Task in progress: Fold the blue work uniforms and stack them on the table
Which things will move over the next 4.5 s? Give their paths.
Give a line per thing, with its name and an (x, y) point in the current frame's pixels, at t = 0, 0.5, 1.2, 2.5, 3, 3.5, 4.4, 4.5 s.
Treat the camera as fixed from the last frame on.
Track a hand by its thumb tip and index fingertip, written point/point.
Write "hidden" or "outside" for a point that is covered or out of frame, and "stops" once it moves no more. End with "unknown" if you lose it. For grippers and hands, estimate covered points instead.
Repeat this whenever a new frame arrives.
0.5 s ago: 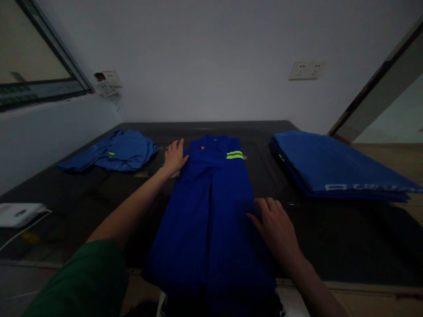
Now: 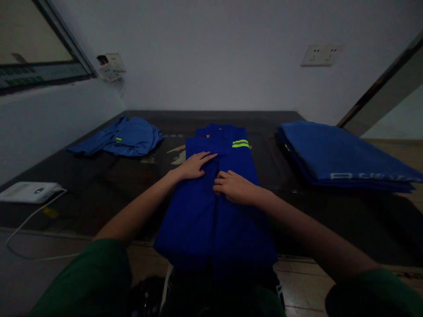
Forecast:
left hand: (202, 171)/(216, 155) (202, 165)/(215, 153) (203, 165)/(215, 153) (221, 163)/(225, 161) (211, 170)/(216, 165) (214, 172)/(217, 166) (219, 178)/(228, 168) (219, 177)/(226, 169)
right hand: (221, 191)/(217, 195) (219, 195)/(216, 193) (216, 216)/(210, 219) (227, 159)/(223, 157) (222, 161)/(220, 160) (219, 163)/(217, 163) (245, 133)/(246, 130) (247, 132)/(247, 129)

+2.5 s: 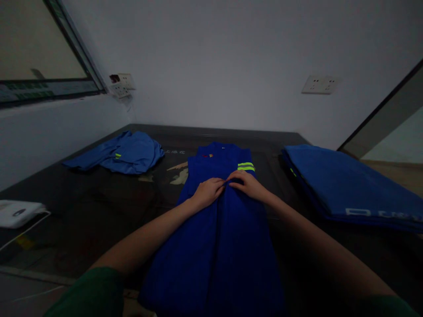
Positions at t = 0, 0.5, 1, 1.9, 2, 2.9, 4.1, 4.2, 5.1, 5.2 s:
royal blue work jacket with reflective stripes: (219, 211) (218, 210) (218, 209) (220, 202) (220, 202) (220, 202) (220, 204) stops
left hand: (223, 187)/(228, 184) (213, 194)/(218, 189) (216, 198)/(219, 191) (221, 204)/(231, 194) (221, 204)/(229, 194) (220, 198)/(225, 186) (215, 199)/(225, 183) (216, 199)/(224, 181) (216, 198)/(221, 185) (216, 198)/(220, 185)
right hand: (230, 184)/(227, 181) (225, 185)/(223, 184) (222, 187)/(220, 186) (249, 154)/(250, 151) (251, 153)/(250, 150) (230, 186)/(229, 187) (231, 178)/(226, 177) (228, 182)/(225, 180) (228, 182)/(223, 187) (229, 182)/(223, 187)

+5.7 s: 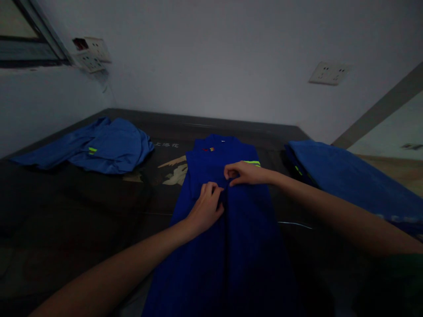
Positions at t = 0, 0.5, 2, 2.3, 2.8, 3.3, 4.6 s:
royal blue work jacket with reflective stripes: (225, 211) (224, 212) (224, 203) (224, 203) (224, 205) (224, 215) (229, 253)
left hand: (219, 202)/(225, 191) (220, 203)/(227, 195) (228, 206)/(231, 195) (228, 206)/(231, 195) (226, 205)/(230, 194) (228, 204)/(230, 192) (223, 293)/(227, 283)
right hand: (230, 186)/(228, 182) (225, 186)/(221, 182) (235, 152)/(239, 144) (238, 148)/(244, 145) (242, 144)/(242, 139) (227, 180)/(226, 169) outside

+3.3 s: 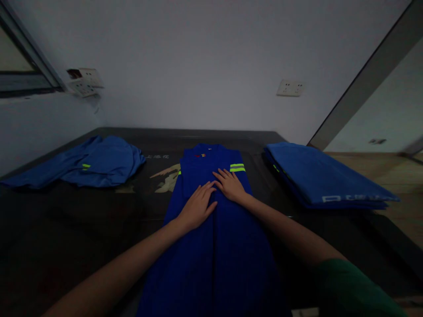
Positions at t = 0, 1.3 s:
royal blue work jacket with reflective stripes: (213, 214) (217, 243)
left hand: (215, 202)/(217, 192) (213, 278)/(216, 269)
right hand: (214, 183)/(213, 173) outside/(259, 308)

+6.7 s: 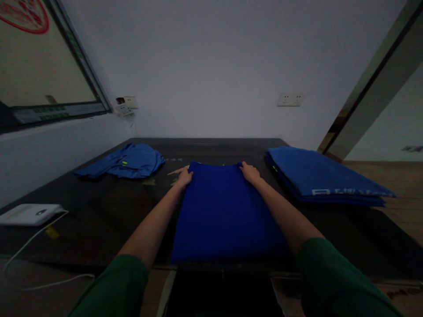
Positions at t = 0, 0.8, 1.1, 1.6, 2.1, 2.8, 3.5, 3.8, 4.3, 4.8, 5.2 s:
royal blue work jacket with reflective stripes: (222, 207) (222, 213) (224, 216) (224, 217) (227, 214) (227, 213) (227, 210) (225, 204) stops
left hand: (192, 172)/(191, 171) (215, 174)/(216, 169) (208, 172)/(205, 167) (192, 170)/(192, 173) (196, 168)/(195, 168) (208, 171)/(210, 166) (213, 180)/(216, 173) (226, 221)/(233, 209) (226, 232)/(227, 212) (223, 246)/(226, 218) (213, 234)/(217, 213)
right hand: (240, 168)/(242, 167) (226, 172)/(227, 167) (235, 172)/(237, 168) (247, 166)/(246, 168) (251, 167)/(251, 166) (238, 170)/(238, 166) (240, 175)/(238, 167) (235, 218)/(231, 205) (238, 224)/(236, 203) (239, 240)/(239, 212) (257, 226)/(257, 210)

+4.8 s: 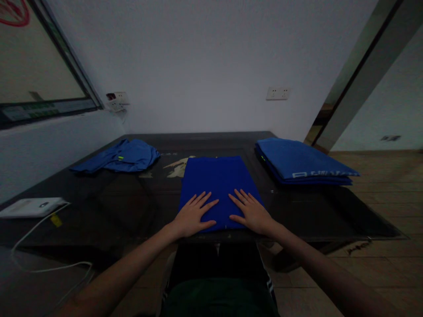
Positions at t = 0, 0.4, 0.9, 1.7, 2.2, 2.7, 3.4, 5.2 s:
royal blue work jacket with reflective stripes: (217, 189) (217, 189) (218, 193) (219, 190) (247, 166) (318, 132) (303, 161) (272, 149)
left hand: (216, 223)/(219, 201) (207, 214)/(210, 197) (189, 178)/(189, 175) (190, 173)/(191, 171) (220, 154)/(218, 151) (283, 114)/(280, 110) (273, 156)/(270, 148) (154, 176)/(157, 173)
right hand: (229, 218)/(230, 196) (246, 206)/(246, 194) (242, 179)/(241, 173) (254, 188)/(249, 185) (280, 161)/(271, 152) (366, 122)/(353, 127) (343, 161)/(340, 158) (251, 198)/(247, 194)

